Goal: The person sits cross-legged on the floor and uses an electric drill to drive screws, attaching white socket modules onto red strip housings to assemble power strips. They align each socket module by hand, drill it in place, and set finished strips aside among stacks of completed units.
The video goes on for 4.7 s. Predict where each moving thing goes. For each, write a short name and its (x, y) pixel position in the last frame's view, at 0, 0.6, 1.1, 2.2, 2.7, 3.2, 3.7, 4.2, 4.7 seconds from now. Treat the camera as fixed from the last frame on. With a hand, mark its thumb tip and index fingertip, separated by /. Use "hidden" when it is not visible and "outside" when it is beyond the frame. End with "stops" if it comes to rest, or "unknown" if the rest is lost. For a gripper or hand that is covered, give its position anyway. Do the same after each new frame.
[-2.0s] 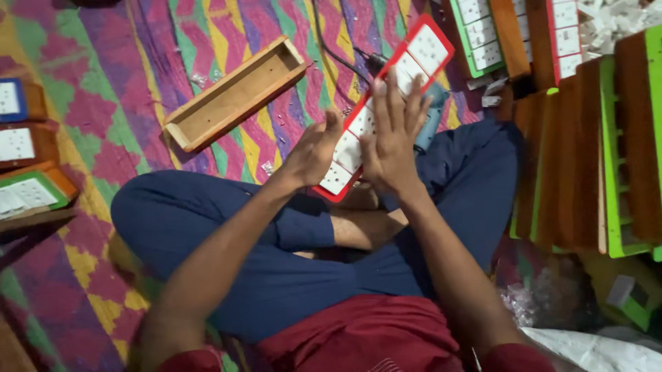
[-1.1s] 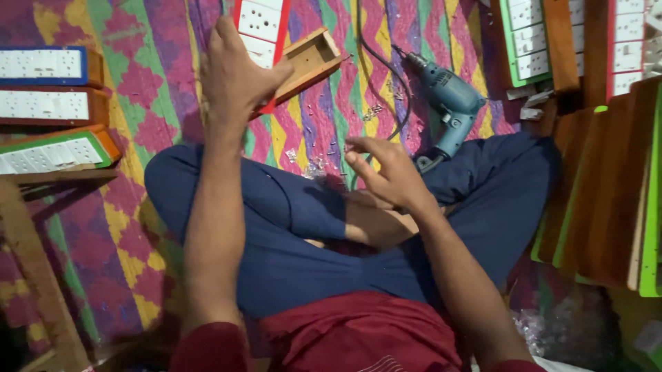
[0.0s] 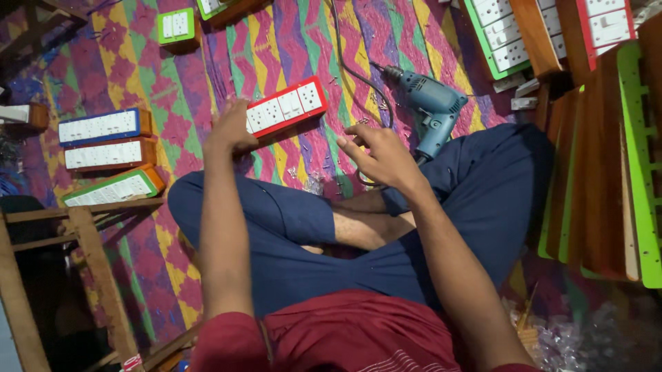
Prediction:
red faceplate with white sockets: (271, 114) (259, 121) (262, 122) (239, 126) (138, 95) (114, 91) (89, 86) stops
long wooden housing box: (281, 129) (274, 133) (268, 137) (238, 142) (137, 110) (123, 104) (109, 99) stops
left hand: (263, 142)/(251, 94) (294, 136)/(288, 84) (306, 132)/(300, 76) (302, 87)/(271, 45) (239, 6)/(213, 4) (238, 8)/(219, 6) (259, 41)/(250, 39) (269, 74)/(260, 67) (281, 71)/(271, 62)
right hand: (340, 141)/(345, 133) (335, 143)/(340, 135) (333, 147)/(339, 139) (317, 128)/(306, 99) (186, 105)/(185, 74) unknown

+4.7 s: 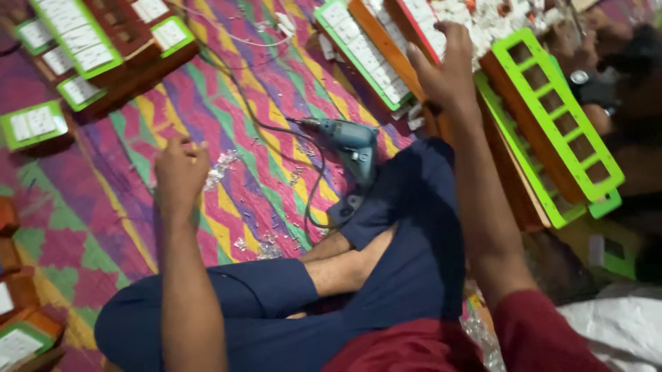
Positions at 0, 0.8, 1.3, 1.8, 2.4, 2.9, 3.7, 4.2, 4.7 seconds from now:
red faceplate with white sockets: (422, 23) (300, 51) (228, 169) (196, 163) (189, 129) (237, 142) (218, 139) stops
long wooden housing box: (405, 31) (298, 72) (238, 183) (206, 170) (170, 171) stops
blue corded electric drill: (350, 137) (350, 137) (350, 137) (349, 130) (349, 116) (368, 112) (335, 153) (338, 160) (341, 155)
left hand: (203, 145)/(186, 138) (227, 128)/(171, 91) (256, 169)/(232, 123) (232, 141)/(190, 116) (197, 122)/(162, 116) (246, 140)/(228, 120) (188, 131)/(208, 113) (188, 131)/(214, 118) (191, 129)/(217, 120)
right hand: (411, 50)/(443, 21) (292, 74)/(300, 60) (283, 174)/(275, 135) (338, 129)/(339, 123) (348, 124)/(340, 123) (385, 148)/(366, 137) (338, 189)/(328, 165) (335, 194)/(331, 178) (337, 189)/(334, 175)

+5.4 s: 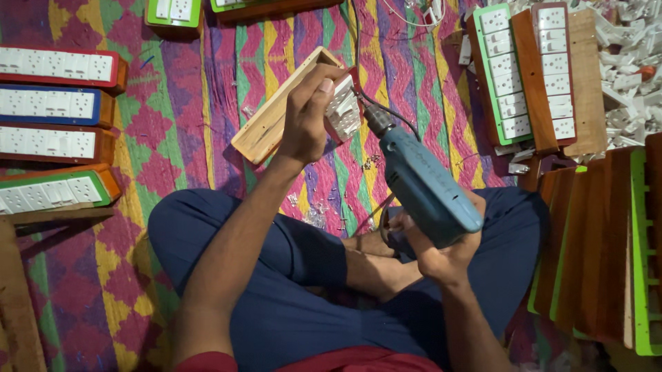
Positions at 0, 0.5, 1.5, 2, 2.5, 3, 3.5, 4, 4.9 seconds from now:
red faceplate with white sockets: (342, 106) (344, 105) (344, 106) (344, 107) (344, 104) (331, 98) (333, 100) stops
blue corded electric drill: (428, 186) (430, 185) (425, 185) (434, 184) (431, 175) (404, 193) (407, 193) (404, 195) (411, 194)
left hand: (327, 83)/(347, 87) (328, 83)/(349, 85) (327, 81)/(350, 79) (328, 84)/(350, 85) (329, 76)/(350, 68) (314, 83)/(310, 90) (316, 80)/(312, 98) (318, 83)/(305, 104) (318, 81)/(322, 109)
right hand: (407, 218)/(443, 195) (408, 217)/(446, 197) (405, 219)/(443, 197) (411, 215)/(427, 194) (407, 214)/(432, 188) (393, 229)/(419, 193) (391, 229)/(405, 194) (387, 231)/(423, 196) (391, 229)/(430, 196)

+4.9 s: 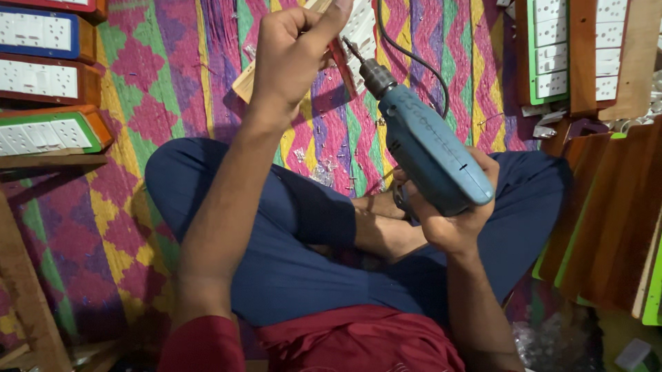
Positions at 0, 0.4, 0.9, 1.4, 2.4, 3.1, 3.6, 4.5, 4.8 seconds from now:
red faceplate with white sockets: (357, 36) (359, 39) (365, 40) (372, 37) (370, 36) (350, 44) (357, 49) stops
blue corded electric drill: (434, 150) (438, 152) (444, 152) (457, 152) (463, 149) (458, 137) (468, 138) stops
left hand: (341, 6)/(341, 45) (340, 7)/(340, 42) (347, 9)/(347, 38) (360, 9)/(355, 45) (356, 11)/(352, 43) (325, 11)/(340, 30) (327, 28)/(356, 27) (321, 23)/(354, 25) (326, 25)/(362, 31)
right hand: (408, 188)/(456, 154) (408, 193)/(453, 159) (413, 193)/(466, 159) (431, 195)/(486, 159) (431, 188)/(455, 159) (434, 177)/(449, 150) (443, 177)/(456, 149) stops

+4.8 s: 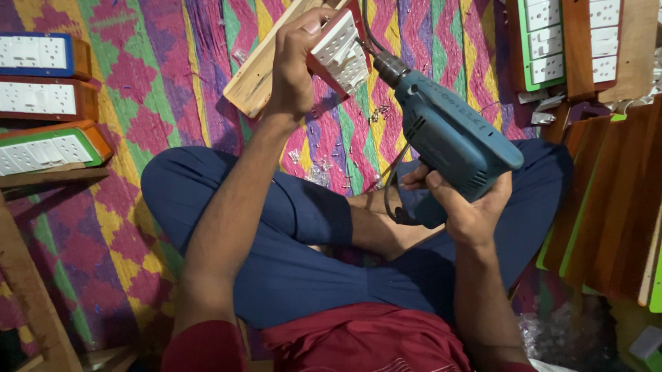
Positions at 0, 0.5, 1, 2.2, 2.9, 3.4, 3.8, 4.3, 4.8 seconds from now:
red faceplate with white sockets: (339, 52) (341, 49) (325, 43) (329, 41) (334, 43) (338, 43) (339, 46) (326, 44) (333, 47)
blue corded electric drill: (455, 133) (453, 133) (428, 139) (428, 136) (429, 134) (414, 149) (364, 168) (431, 134) (441, 125)
left hand: (306, 28)/(345, 30) (307, 24)/(343, 23) (292, 27)/outside (299, 5)/(293, 61) (301, 3)/(308, 60) (302, 7)/(321, 49) (307, 20)/outside (292, 16)/outside (285, 11)/(327, 3)
right hand: (432, 173)/(443, 147) (429, 171)/(438, 150) (411, 181)/(429, 147) (411, 179)/(415, 152) (414, 175)/(421, 145) (392, 189)/(423, 159) (357, 197)/(392, 180) (410, 171)/(425, 142) (424, 162)/(442, 133)

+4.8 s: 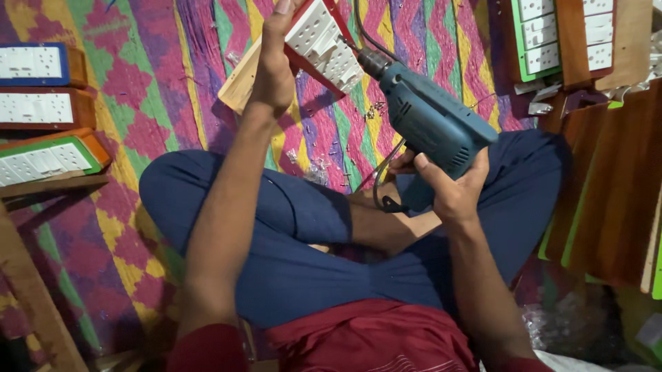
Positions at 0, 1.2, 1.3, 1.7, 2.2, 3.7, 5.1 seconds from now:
red faceplate with white sockets: (324, 43) (318, 37) (318, 37) (319, 37) (317, 39) (330, 30) (334, 23)
blue corded electric drill: (434, 118) (410, 129) (412, 129) (411, 127) (405, 130) (433, 104) (440, 90)
left hand: (274, 9)/outside outside/(308, 18) outside/(309, 20) outside/(308, 21) outside/(300, 20) (320, 7)/outside outside
right hand: (419, 156)/(436, 126) (402, 168)/(424, 133) (401, 169)/(423, 133) (401, 169)/(425, 138) (393, 169)/(404, 142) (419, 135)/(447, 109) (423, 123)/(442, 104)

